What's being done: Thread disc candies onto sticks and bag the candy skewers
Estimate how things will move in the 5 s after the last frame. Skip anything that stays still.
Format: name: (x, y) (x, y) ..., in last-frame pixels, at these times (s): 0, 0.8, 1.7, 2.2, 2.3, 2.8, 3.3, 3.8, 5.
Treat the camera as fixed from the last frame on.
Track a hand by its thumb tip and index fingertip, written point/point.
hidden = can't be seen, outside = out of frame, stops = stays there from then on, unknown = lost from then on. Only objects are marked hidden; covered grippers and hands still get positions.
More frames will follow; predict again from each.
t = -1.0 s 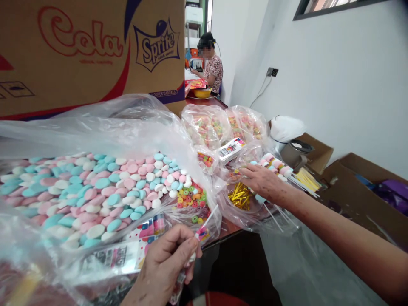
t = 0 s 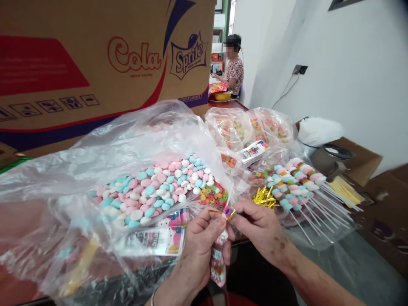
bagged candy skewer: (219, 253) (206, 265) (218, 196) (205, 199) (201, 200) (61, 262) hidden hidden hidden
gold twist tie: (220, 213) hidden hidden hidden (201, 223) hidden hidden hidden hidden
printed clear candy bag: (153, 241) (153, 241) (153, 241) (153, 241) (153, 241) (153, 241) (153, 241) (165, 242) (195, 224)
left hand: (224, 216)/(226, 226) (236, 239)/(233, 242) (222, 217)/(228, 213) (188, 204)/(216, 225) (189, 203)/(212, 217) (96, 284)/(64, 282) outside (166, 244)/(162, 239) (190, 229)/(194, 230)
right hand: (233, 217)/(232, 231) (237, 245)/(231, 244) (230, 190)/(226, 198) (217, 209)/(215, 219) (213, 215)/(210, 227) (194, 249)/(193, 263) (228, 229)/(226, 227) (223, 231)/(218, 233) (213, 229)/(210, 223)

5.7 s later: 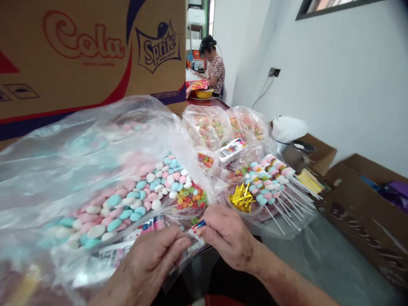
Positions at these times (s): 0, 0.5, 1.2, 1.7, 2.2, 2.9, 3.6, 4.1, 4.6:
printed clear candy bag: (188, 241) (187, 235) (187, 230) (161, 239) (166, 240) (160, 246) (170, 238) (174, 240) (182, 242)
pink and white candy skewer: hidden hidden (289, 155) (223, 204) (224, 214) (223, 212) (226, 208) (226, 217) (220, 220)
right hand: (202, 228)/(212, 242) (257, 199)/(252, 198) (312, 180)/(305, 176) (264, 203)/(254, 197) (267, 209)/(253, 202) (264, 207)/(250, 201) (266, 203)/(256, 199) (266, 205)/(254, 202) (259, 204)/(253, 207)

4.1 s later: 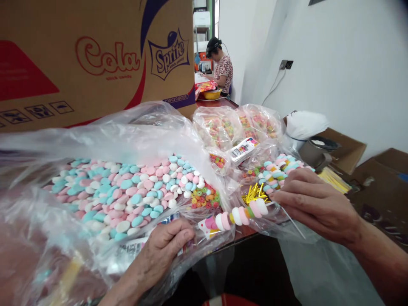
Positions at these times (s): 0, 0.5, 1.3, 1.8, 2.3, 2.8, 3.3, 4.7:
printed clear candy bag: (193, 235) (199, 237) (206, 260) (210, 260) (215, 270) (201, 281) (192, 261) (199, 277)
pink and white candy skewer: (240, 216) (235, 219) (219, 241) (211, 258) (214, 275) (201, 284) (191, 268) (198, 278)
left hand: (192, 230)/(192, 248) (200, 233)/(197, 247) (222, 266)/(223, 261) (229, 256)/(225, 254) (229, 241)/(231, 257) (204, 236)/(214, 260) (196, 231)/(199, 237) (221, 254)/(220, 274)
right hand: (283, 204)/(270, 202) (275, 203)/(268, 206) (248, 206)/(249, 215) (229, 220)/(236, 229) (229, 232)/(218, 224) (212, 259)/(202, 213) (195, 236)/(197, 240) (225, 261)/(216, 248)

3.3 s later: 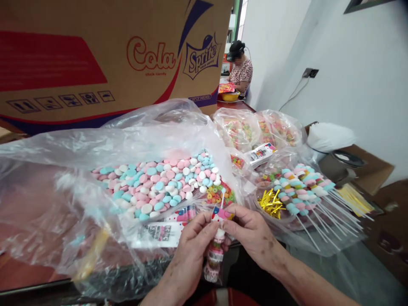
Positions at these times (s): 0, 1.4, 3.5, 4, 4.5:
printed clear candy bag: (217, 245) (221, 260) hidden hidden hidden
pink and white candy skewer: (216, 251) (220, 261) hidden hidden hidden
gold twist tie: hidden hidden hidden (260, 184) (255, 196)
left hand: (220, 220)/(222, 226) (242, 244)/(239, 262) unknown
right hand: (222, 223)/(220, 227) (246, 251)/(235, 239) (263, 197)/(265, 198) (269, 192)/(265, 193) (267, 194)/(260, 196)

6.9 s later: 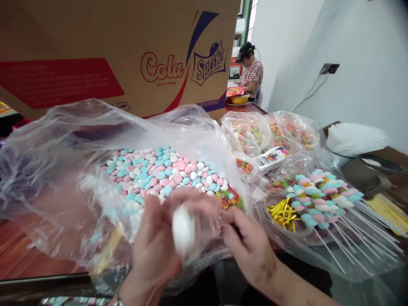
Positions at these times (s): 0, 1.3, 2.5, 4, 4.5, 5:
printed clear candy bag: (172, 233) (172, 233) (189, 227) hidden (227, 223) (218, 226)
left hand: (171, 195)/(212, 212) (136, 273)/(140, 263) (183, 221)/(187, 226) unknown
right hand: (229, 224)/(226, 235) (233, 237)/(224, 237) (233, 239)/(222, 237) (279, 211)/(274, 206) (336, 216)/(332, 215) (313, 219)/(299, 209)

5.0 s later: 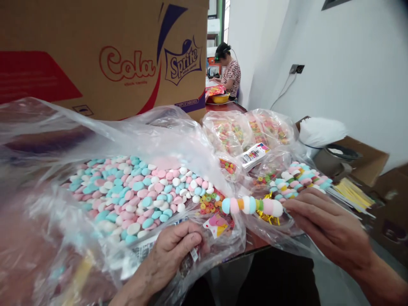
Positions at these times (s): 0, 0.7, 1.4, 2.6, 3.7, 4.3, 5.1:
printed clear candy bag: (203, 238) (211, 245) (207, 263) (212, 284) (210, 278) (208, 282) (207, 271)
blue, pink and white candy skewer: (252, 206) (245, 226) (231, 239) (228, 257) (221, 261) (215, 270) (214, 262)
left hand: (201, 233)/(204, 249) (209, 238)/(206, 260) (227, 267)/(227, 263) (242, 300)/(230, 279) outside/(217, 285) outside/(227, 275) (224, 284)/(220, 260)
right hand: (293, 215)/(280, 207) (286, 220)/(271, 216) (264, 221)/(259, 229) (252, 227)/(257, 237) (244, 228)/(245, 237) (237, 240)/(240, 247) (239, 230)/(246, 241)

